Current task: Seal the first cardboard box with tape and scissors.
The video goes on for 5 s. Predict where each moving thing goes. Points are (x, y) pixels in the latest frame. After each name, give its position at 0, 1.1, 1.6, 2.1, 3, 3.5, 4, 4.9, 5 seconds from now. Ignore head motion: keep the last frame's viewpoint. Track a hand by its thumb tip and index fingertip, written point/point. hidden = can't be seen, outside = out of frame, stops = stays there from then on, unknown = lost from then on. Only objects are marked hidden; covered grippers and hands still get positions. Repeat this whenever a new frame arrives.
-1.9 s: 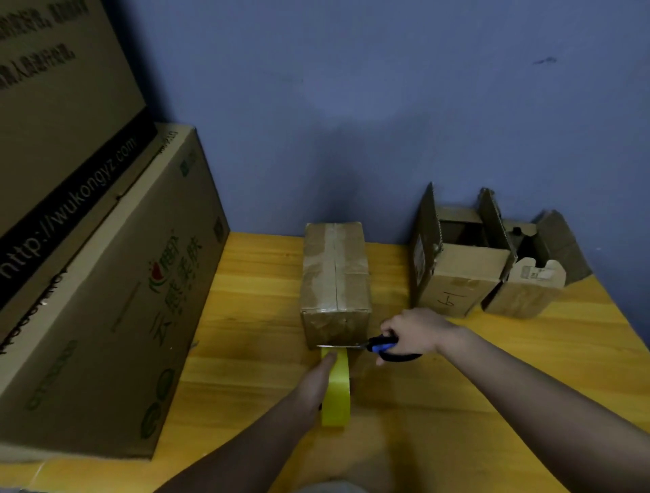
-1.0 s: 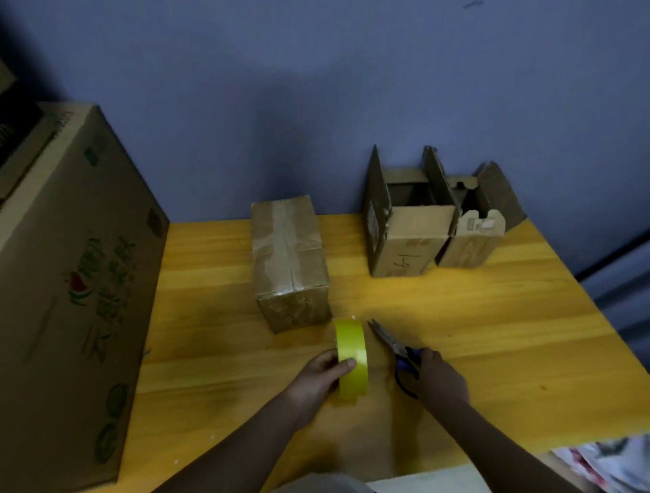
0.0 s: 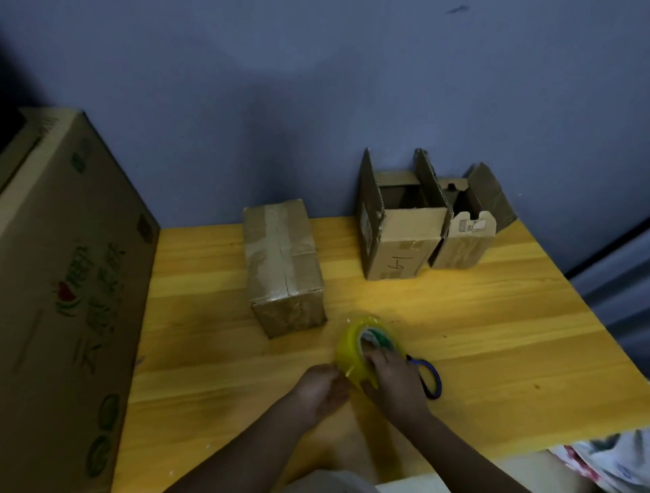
yellow tape roll: (366, 352) (363, 363) (363, 363) (363, 363) (363, 363) (366, 355) (351, 342) (351, 324) (351, 324)
left hand: (345, 370)/(348, 368) (287, 301)/(278, 252) (288, 314)/(279, 261) (290, 302)/(277, 248) (284, 288)/(260, 260) (323, 381)/(324, 384) (350, 351)/(352, 339) (352, 355)/(355, 326) (350, 348)/(358, 319)
right hand: (361, 402)/(364, 367) (285, 293)/(284, 259) (291, 310)/(289, 268) (284, 305)/(287, 263) (336, 281)/(338, 277) (362, 378)/(356, 346) (346, 353)/(369, 330) (360, 314)/(355, 305) (360, 310)/(356, 303)

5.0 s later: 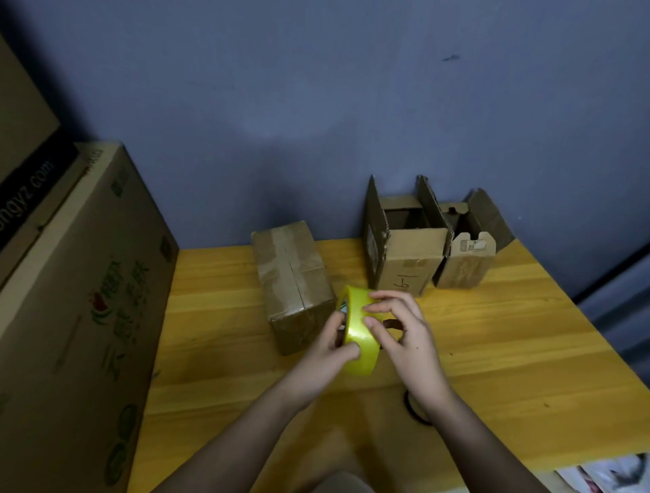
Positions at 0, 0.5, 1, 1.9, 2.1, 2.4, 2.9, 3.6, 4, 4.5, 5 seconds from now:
yellow tape roll: (360, 329) (352, 309) (355, 308) (349, 296) (348, 297) (349, 293) (349, 292) (346, 301) (342, 302) stops
left hand: (359, 354)/(366, 327) (377, 333)/(361, 309) (378, 327)/(362, 307) (369, 324)/(353, 303) (366, 325)/(353, 301) (362, 321)/(355, 297) (366, 319)/(356, 295) (359, 330)/(353, 305) (361, 330)/(353, 301) (355, 327)/(346, 308) (357, 332)/(347, 308)
right hand: (367, 316)/(364, 311) (355, 304)/(352, 289) (353, 296)/(355, 289) (347, 290)/(350, 269) (347, 291)/(346, 281) (347, 287)/(347, 284) (348, 289)/(346, 275) (347, 293)/(348, 286) (350, 287)/(350, 288) (348, 295)/(349, 269) (347, 292)/(347, 289)

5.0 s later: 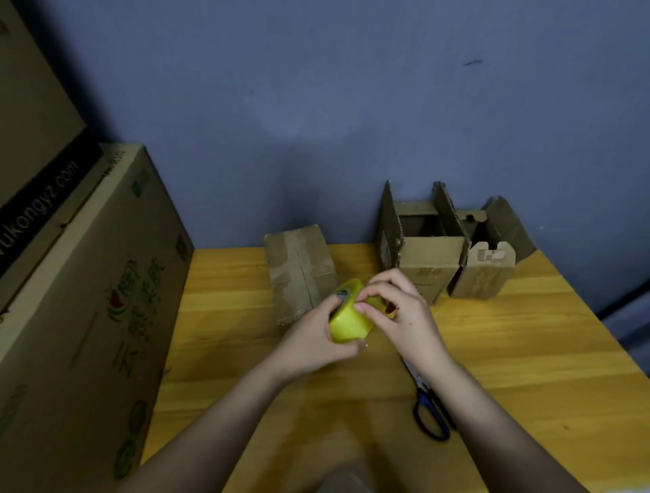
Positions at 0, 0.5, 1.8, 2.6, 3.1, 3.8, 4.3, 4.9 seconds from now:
yellow tape roll: (352, 314) (348, 324) (347, 317) (352, 311) (338, 297) (271, 273) (263, 253) (265, 254)
left hand: (367, 342)/(358, 317) (364, 343)/(351, 325) (375, 305)/(352, 300) (371, 295)/(366, 296) (366, 267)/(355, 281) (294, 263)/(279, 254) (295, 221)/(277, 227) (298, 220)/(279, 222)
right hand: (357, 300)/(358, 297) (364, 304)/(366, 305) (372, 286)/(373, 292) (384, 250)/(396, 254) (370, 225)/(380, 231) (349, 204)/(356, 214) (331, 228)/(336, 231) (336, 219)/(342, 221)

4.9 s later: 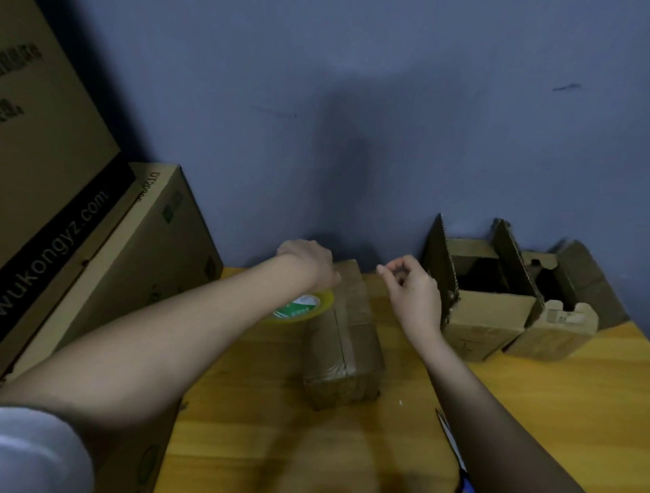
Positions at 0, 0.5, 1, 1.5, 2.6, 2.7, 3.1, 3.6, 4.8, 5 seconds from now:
yellow tape roll: (297, 301) (297, 307) (294, 306) (293, 305) (296, 303) (298, 302) (301, 303) (280, 310) (307, 347) (310, 349)
small closed cardboard box: (342, 335) (342, 335) (342, 335) (342, 335) (342, 335) (342, 335) (342, 335) (342, 335) (361, 319) (362, 316)
left hand: (337, 266)/(314, 263) (331, 278)/(310, 273) (335, 275)/(311, 274) (336, 272)/(312, 274) (324, 298)/(310, 265) (319, 297)/(308, 268) (322, 295)/(314, 269) (310, 309)/(305, 282) (322, 350)/(309, 319) (315, 370)/(301, 317)
right hand: (381, 267)/(387, 269) (372, 290)/(377, 297) (372, 297)/(369, 302) (371, 297)/(366, 296) (342, 317)/(353, 288) (341, 319)/(354, 286) (304, 343)/(352, 288) (313, 337)/(353, 289) (336, 344)/(337, 300) (345, 358)/(345, 313)

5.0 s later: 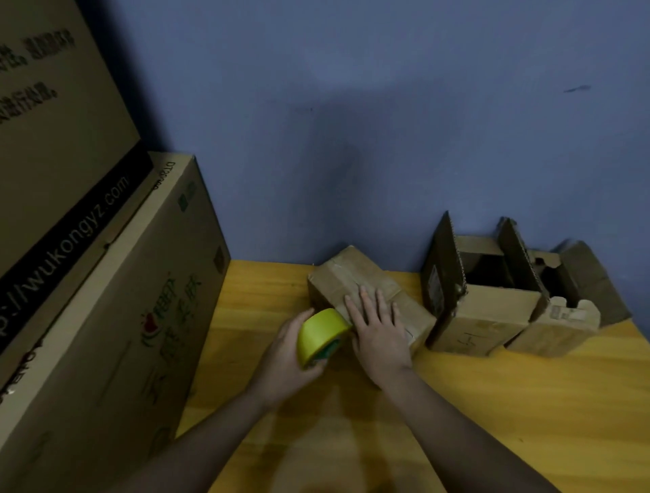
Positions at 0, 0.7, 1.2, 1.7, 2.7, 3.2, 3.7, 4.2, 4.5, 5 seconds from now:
yellow tape roll: (321, 337) (318, 306) (370, 298) (344, 308) (286, 345) (302, 331) (299, 331) (305, 331) (306, 330) (263, 365)
small closed cardboard box: (371, 307) (329, 356) (335, 350) (336, 356) (339, 349) (342, 349) (342, 353) (341, 355) (342, 353) (335, 354)
left hand: (326, 357)/(312, 306) (341, 291)/(339, 256) (386, 293)/(388, 261) (373, 291)/(377, 266) (326, 326)/(318, 296) (324, 324)/(313, 286) (300, 335)/(286, 310) (317, 329)/(297, 303) (319, 327)/(300, 295) (289, 352)/(273, 312)
right hand: (353, 348)/(353, 305) (339, 315)/(336, 292) (368, 321)/(367, 322) (368, 318)/(368, 310) (330, 334)/(357, 297) (311, 362)/(329, 311) (302, 370)/(321, 324) (300, 373)/(322, 320) (295, 381)/(319, 320) (295, 387)/(317, 318)

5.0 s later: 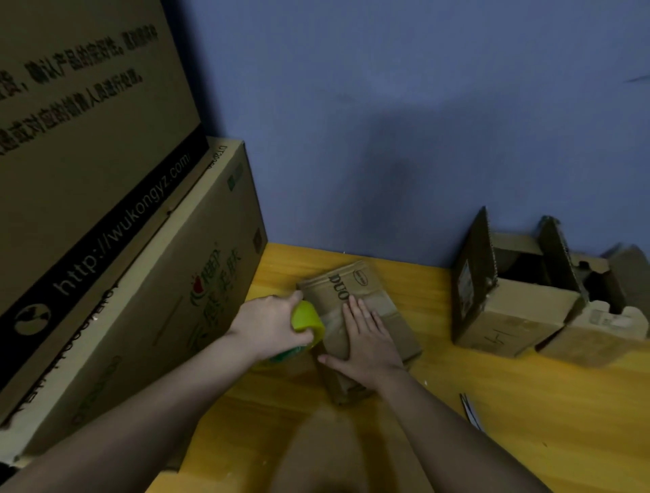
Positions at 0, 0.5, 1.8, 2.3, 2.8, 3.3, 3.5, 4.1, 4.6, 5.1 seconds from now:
yellow tape roll: (292, 331) (292, 340) (411, 292) (409, 281) (406, 281) (369, 292) (345, 300) (346, 299) (316, 320) (317, 330)
small closed cardboard box: (360, 329) (354, 321) (385, 343) (379, 335) (380, 330) (381, 329) (381, 320) (383, 323) (380, 312) (378, 308)
left hand: (317, 322)/(304, 286) (300, 332)/(285, 305) (447, 277)/(427, 257) (415, 278)/(422, 235) (424, 276)/(423, 241) (398, 284)/(408, 257) (375, 292)/(384, 266) (382, 288)/(388, 268) (353, 313)/(364, 284) (348, 322)/(355, 296)
right hand: (320, 355)/(345, 297) (315, 353)/(323, 313) (417, 318)/(411, 311) (416, 302)/(419, 294) (356, 327)/(424, 289) (357, 325)/(419, 289) (353, 328)/(410, 286) (354, 331)/(401, 285) (357, 323)/(401, 281) (357, 317)/(379, 280)

